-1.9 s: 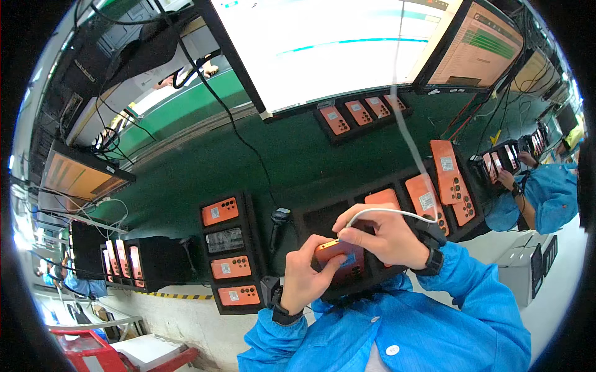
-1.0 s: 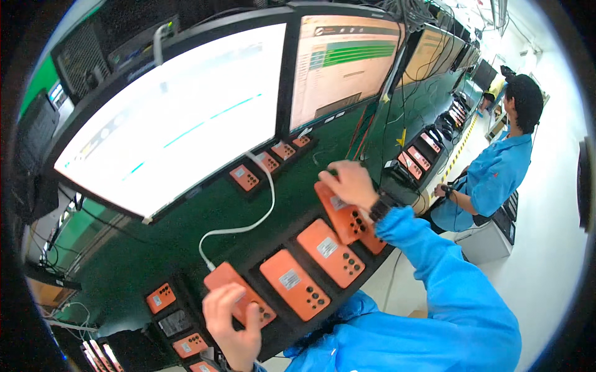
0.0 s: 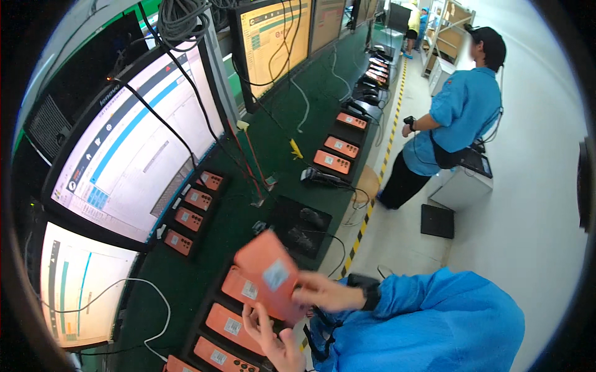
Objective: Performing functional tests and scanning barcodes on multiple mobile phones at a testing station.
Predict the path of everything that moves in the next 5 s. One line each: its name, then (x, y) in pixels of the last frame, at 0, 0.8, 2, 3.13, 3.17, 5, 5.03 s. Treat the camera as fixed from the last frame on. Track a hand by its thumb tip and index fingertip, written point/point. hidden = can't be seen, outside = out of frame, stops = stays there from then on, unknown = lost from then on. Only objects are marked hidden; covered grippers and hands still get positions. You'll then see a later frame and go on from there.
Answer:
orange phone with barcode label: (272, 275) (356, 150) (346, 148) (346, 148) (346, 148) hidden hidden
orange phone with barcode label: (242, 286) (242, 286) (242, 286) (242, 286) (242, 286) (247, 298) (246, 290)
black USB cable: (168, 126) (168, 126) (168, 126) (168, 126) (168, 126) (205, 227) (204, 221)
black barcode scanner: (262, 228) (262, 228) (285, 222) (297, 229) (298, 230) (266, 266) (266, 266)
left hand: (284, 326)/(257, 305) (309, 327)/(302, 322) outside (273, 303)/(243, 292) (273, 299)/(243, 289) (235, 291)/(210, 292) (235, 296)/(209, 297)
right hand: (294, 295)/(280, 286) (357, 157)/(358, 157) (296, 235)/(292, 234) (304, 250)/(299, 239) (303, 249)/(299, 239) (234, 277)/(228, 268) (228, 271)/(222, 263)

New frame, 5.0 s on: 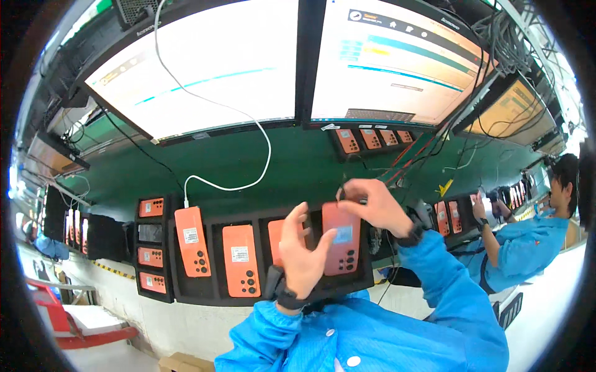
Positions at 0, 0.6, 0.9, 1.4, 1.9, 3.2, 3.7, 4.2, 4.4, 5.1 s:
orange phone with barcode label: (341, 238) (323, 235) (323, 235) (323, 235) (323, 235) hidden hidden hidden hidden hidden
white USB cable: hidden hidden (70, 173) (70, 173) (70, 173) (63, 175) (46, 189) (41, 188) stops
white USB cable: hidden hidden hidden (52, 185) (52, 185) (64, 183) (66, 184) (60, 204) (52, 205) (62, 188)
left hand: (327, 233)/(307, 212) (227, 339)/(224, 336) outside (162, 352)/(161, 350) (103, 313)/(105, 312) (79, 222)/(82, 218) (67, 231)/(65, 224) (84, 245)/(83, 234) (83, 244)/(88, 247) (80, 243)/(82, 250)
right hand: (340, 211)/(339, 200) (367, 264)/(364, 262) (335, 308)/(337, 306) (165, 327)/(164, 319) (114, 286)/(120, 278) (87, 211)/(92, 213) (92, 213)/(97, 218) (88, 227)/(92, 229) (80, 256)/(86, 254) (95, 65)/(95, 50)

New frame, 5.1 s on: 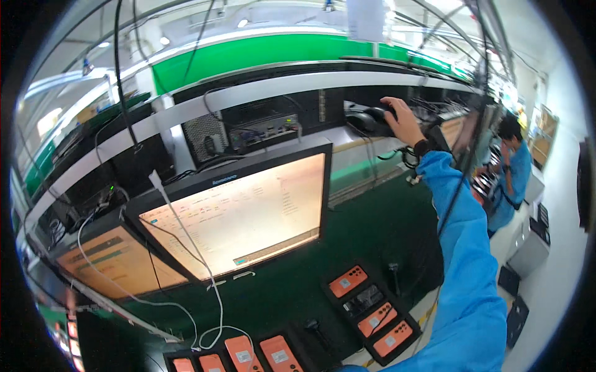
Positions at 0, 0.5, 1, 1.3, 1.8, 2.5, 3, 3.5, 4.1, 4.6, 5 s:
white USB cable: (218, 293) (206, 287) (216, 290) (212, 291) (215, 292) (213, 291) (211, 292) stops

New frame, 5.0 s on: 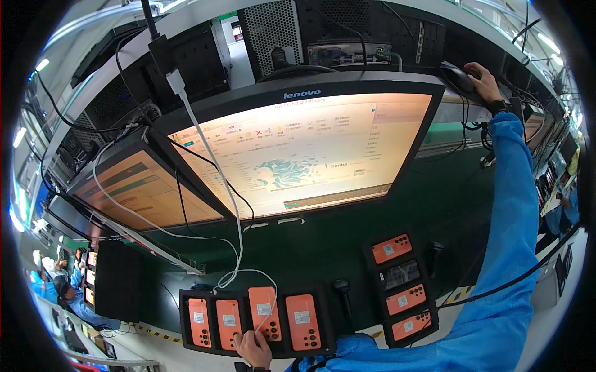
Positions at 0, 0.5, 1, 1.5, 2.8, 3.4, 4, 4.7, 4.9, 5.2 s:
white USB cable: (239, 234) (238, 235) (234, 239) (232, 242) (234, 237) (235, 235) (233, 246) (271, 250) (305, 268) (345, 255)
left hand: (256, 331)/(256, 338) (255, 331)/(256, 338) (255, 331)/(256, 341) (254, 331)/(254, 342) (256, 331)/(255, 338) (256, 330)/(255, 335) (255, 327)/(254, 333) (281, 333)/(288, 327) (278, 345)/(282, 330) (186, 297)/(183, 292)
right hand: (468, 75)/(465, 66) (466, 75)/(464, 66) (466, 74)/(464, 64) (466, 74)/(464, 65) (465, 77)/(463, 66) (465, 74)/(463, 64) (501, 78)/(501, 78) (356, 350)/(354, 343) (302, 343)/(302, 345) (350, 323)/(343, 333)

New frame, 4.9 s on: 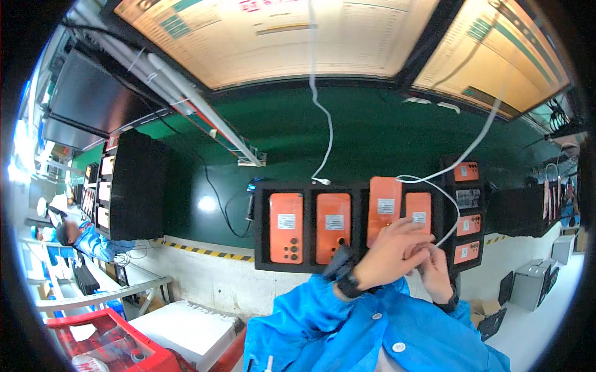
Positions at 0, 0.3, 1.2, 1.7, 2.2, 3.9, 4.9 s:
white USB cable: (315, 93) (315, 93) (329, 83) (331, 88) (323, 85) (331, 83) (331, 83)
white USB cable: (456, 164) (465, 161) (479, 133) stops
black and blue barcode scanner: (253, 195) (253, 195) (321, 235) (368, 228) (221, 204) hidden hidden
orange phone with barcode label: (418, 212) (418, 212) (418, 212) (418, 212) (418, 212) (418, 212) (419, 224)
left hand: (418, 252)/(422, 232) (247, 193)/(241, 186) (322, 265)/(321, 253) (367, 253)/(361, 247) (227, 224)/(223, 218) (261, 234)/(255, 231) (407, 212)/(407, 203)
right hand: (424, 250)/(417, 253) (460, 232)/(450, 243) (376, 127)/(371, 139) (385, 155)/(378, 159) (377, 172)/(378, 173) (431, 208)/(443, 194) (421, 213)/(418, 210)

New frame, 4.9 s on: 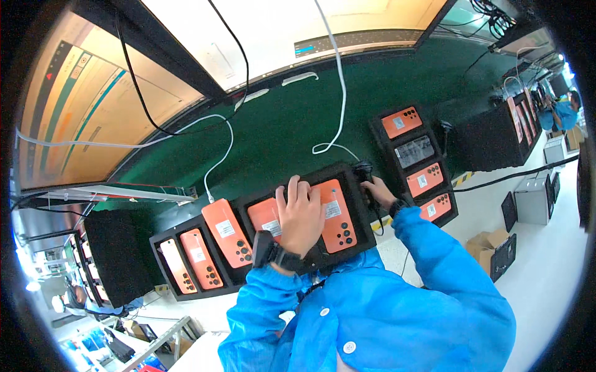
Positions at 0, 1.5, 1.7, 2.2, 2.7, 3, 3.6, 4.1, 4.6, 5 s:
white USB cable: (344, 98) (333, 104) (327, 115) (257, 153) (275, 164) stops
black barcode scanner: (366, 181) (379, 167) hidden hidden hidden hidden hidden hidden hidden hidden
orange phone with barcode label: (333, 216) (337, 225) (337, 229) (342, 235) (332, 200) (319, 182) (319, 182) (319, 182) hidden hidden
white paper slip: hidden hidden hidden (244, 99) (244, 99) (244, 99) (268, 88) (273, 92) (279, 77) (280, 75)
left hand: (320, 205)/(316, 195) (336, 221)/(322, 202) (336, 227)/(328, 212) (345, 230)/(339, 217) (331, 176)/(319, 159) (334, 183)/(319, 167) (328, 170)/(321, 167) (323, 169)/(316, 169) (327, 171)/(319, 164) (328, 177)/(322, 168)
right hand: (362, 185)/(361, 182) (352, 172)/(357, 165) (355, 158)/(356, 160) (347, 215)/(348, 208) (348, 112)/(349, 113) (294, 96)/(294, 94) (271, 80)/(272, 79) (287, 75)/(290, 74) (291, 67)/(294, 66) (296, 66)/(299, 65)

